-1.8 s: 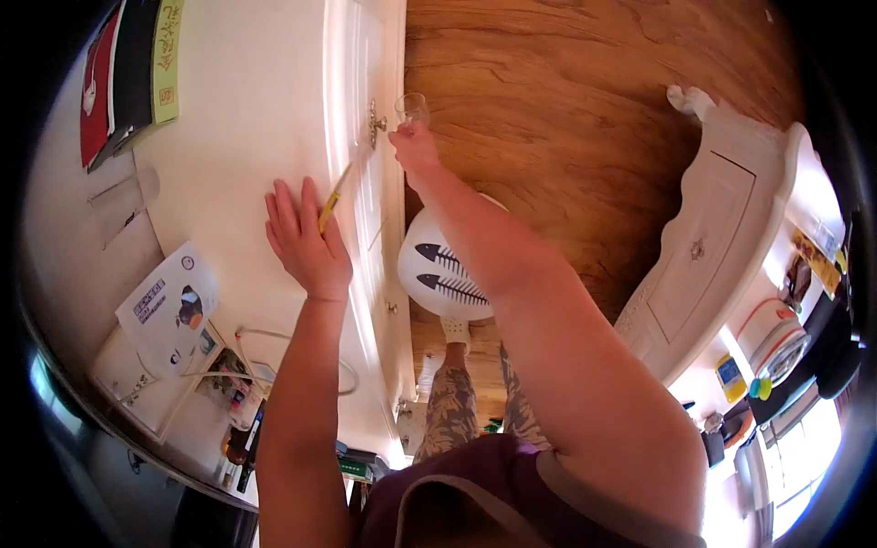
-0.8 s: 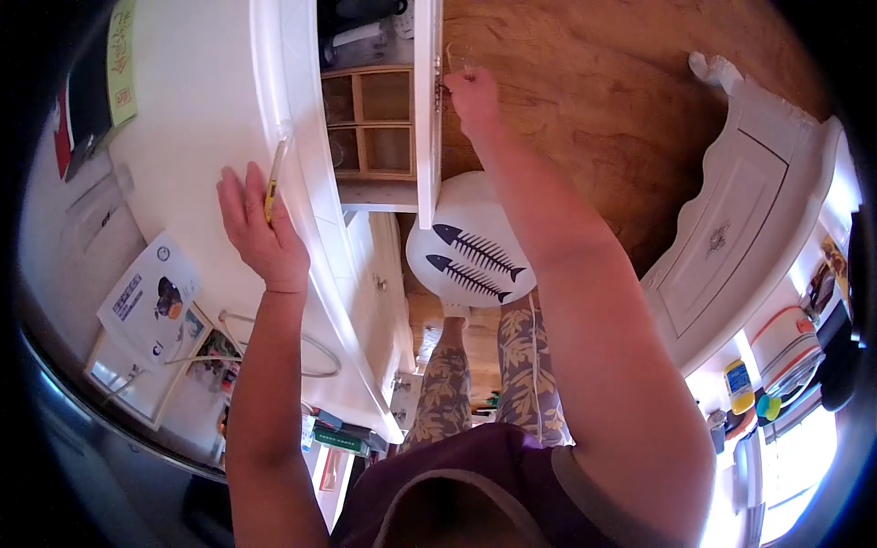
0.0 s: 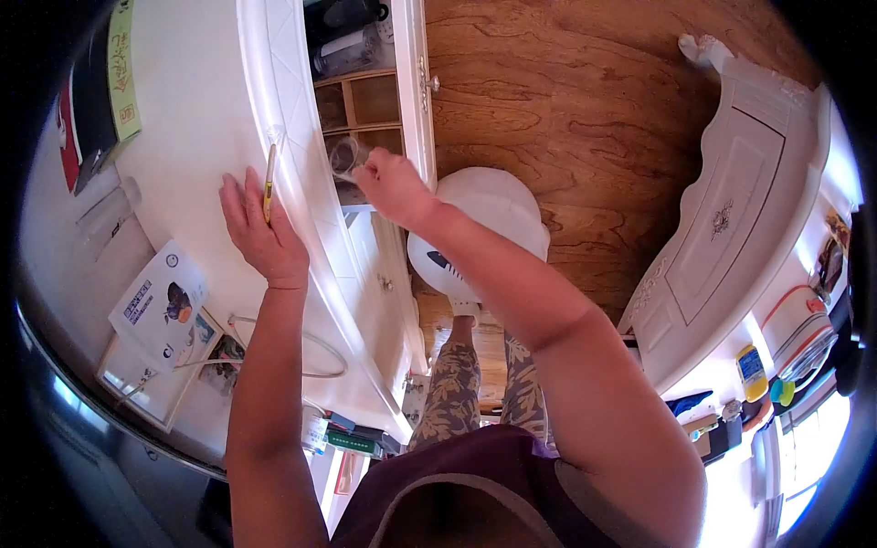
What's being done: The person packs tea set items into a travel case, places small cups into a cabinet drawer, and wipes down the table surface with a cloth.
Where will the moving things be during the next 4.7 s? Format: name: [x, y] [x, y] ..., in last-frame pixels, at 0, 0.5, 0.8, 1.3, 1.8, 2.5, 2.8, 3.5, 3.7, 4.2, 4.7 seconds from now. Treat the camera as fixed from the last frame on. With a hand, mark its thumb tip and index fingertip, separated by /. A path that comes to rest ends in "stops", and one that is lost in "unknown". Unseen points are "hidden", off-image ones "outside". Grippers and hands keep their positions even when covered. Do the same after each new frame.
clear glass cup: [348, 158] [377, 156] [369, 151] [373, 151] [358, 151] hidden hidden hidden hidden hidden hidden
white drawer with wooden dividers: [381, 99] [381, 99] [381, 99] [381, 99] [366, 92] [307, 106] [333, 110] [333, 110] [333, 110] [333, 110] hidden
yellow toothbrush: [270, 175] [268, 179] [270, 178] [269, 176] [277, 173] [285, 173] [283, 171] [423, 398] [512, 475] [517, 501] [559, 486]
left hand: [271, 198]/[248, 170] [269, 198]/[249, 170] [269, 198]/[249, 170] [269, 197]/[250, 169] [269, 201]/[248, 170] [274, 202]/[250, 170] [276, 198]/[251, 168] [415, 403]/[409, 387] [494, 469]/[492, 462] [512, 510]/[511, 502] [535, 469]/[526, 465]
right hand: [357, 166]/[368, 177] [377, 157]/[372, 161] [384, 162]/[382, 166] [378, 164]/[397, 148] [389, 130]/[403, 109] [336, 108]/[331, 120] [365, 168]/[369, 170] [582, 465]/[581, 452] [525, 494]/[525, 475] [513, 501]/[516, 498] [539, 491]/[538, 489]

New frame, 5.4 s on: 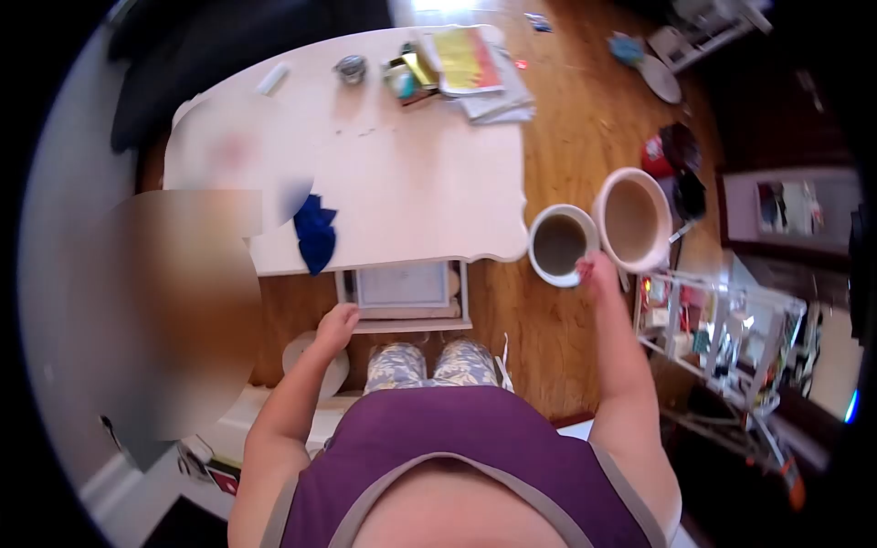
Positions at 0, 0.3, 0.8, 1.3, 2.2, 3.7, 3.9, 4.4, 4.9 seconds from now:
dark blue cloth: [315, 232] [315, 232] [309, 216] [270, 176] [387, 151] [470, 174] [444, 183] [450, 173] [447, 176]
small translucent plastic cup: hidden [455, 106] [455, 106] [455, 106] [455, 106] [455, 106] [455, 106] [462, 104] [414, 133]
left hand: [358, 316]/[356, 309] [345, 274]/[336, 254] [323, 216]/[301, 203] [277, 165]/[260, 158] [392, 158]/[395, 141] [481, 170]/[479, 154] [447, 181]/[444, 164] [445, 181]/[442, 164] [438, 173]/[425, 158]
right hand: [595, 245]/[586, 250] [481, 208]/[485, 199] [431, 160]/[441, 142] [432, 164]/[442, 144] [448, 162]/[452, 146] [431, 105]/[433, 105] [415, 98]/[416, 99] [447, 121]/[445, 108] [413, 145]/[413, 137]

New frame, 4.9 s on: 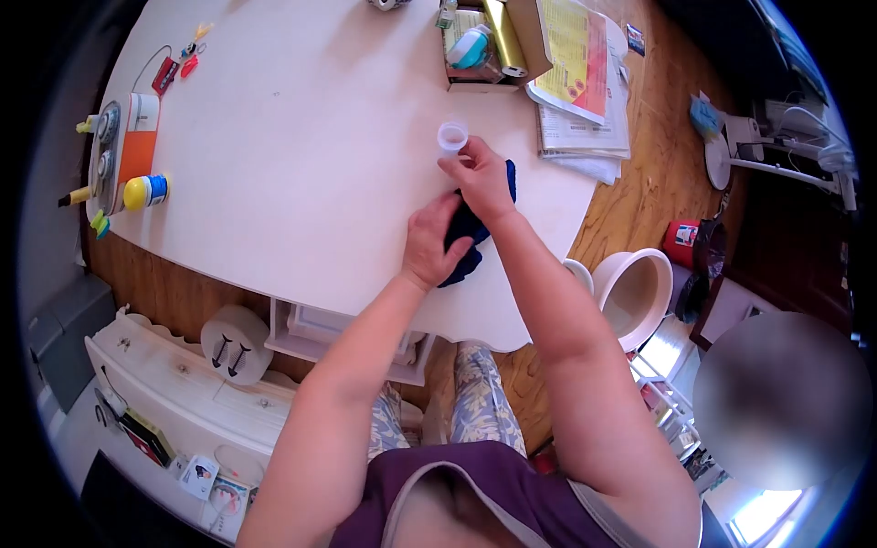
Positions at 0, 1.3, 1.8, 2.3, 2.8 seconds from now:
small translucent plastic cup: [452, 138] [176, 167] [189, 162] stops
left hand: [466, 233]/[456, 198] [191, 163]/[164, 167] [450, 80]/[444, 77] [416, 130]/[409, 103] [416, 130]/[411, 103]
right hand: [443, 163]/[448, 146] [436, 170]/[436, 145] [441, 170]/[445, 147] [496, 167]/[497, 154] [594, 95]/[608, 95]

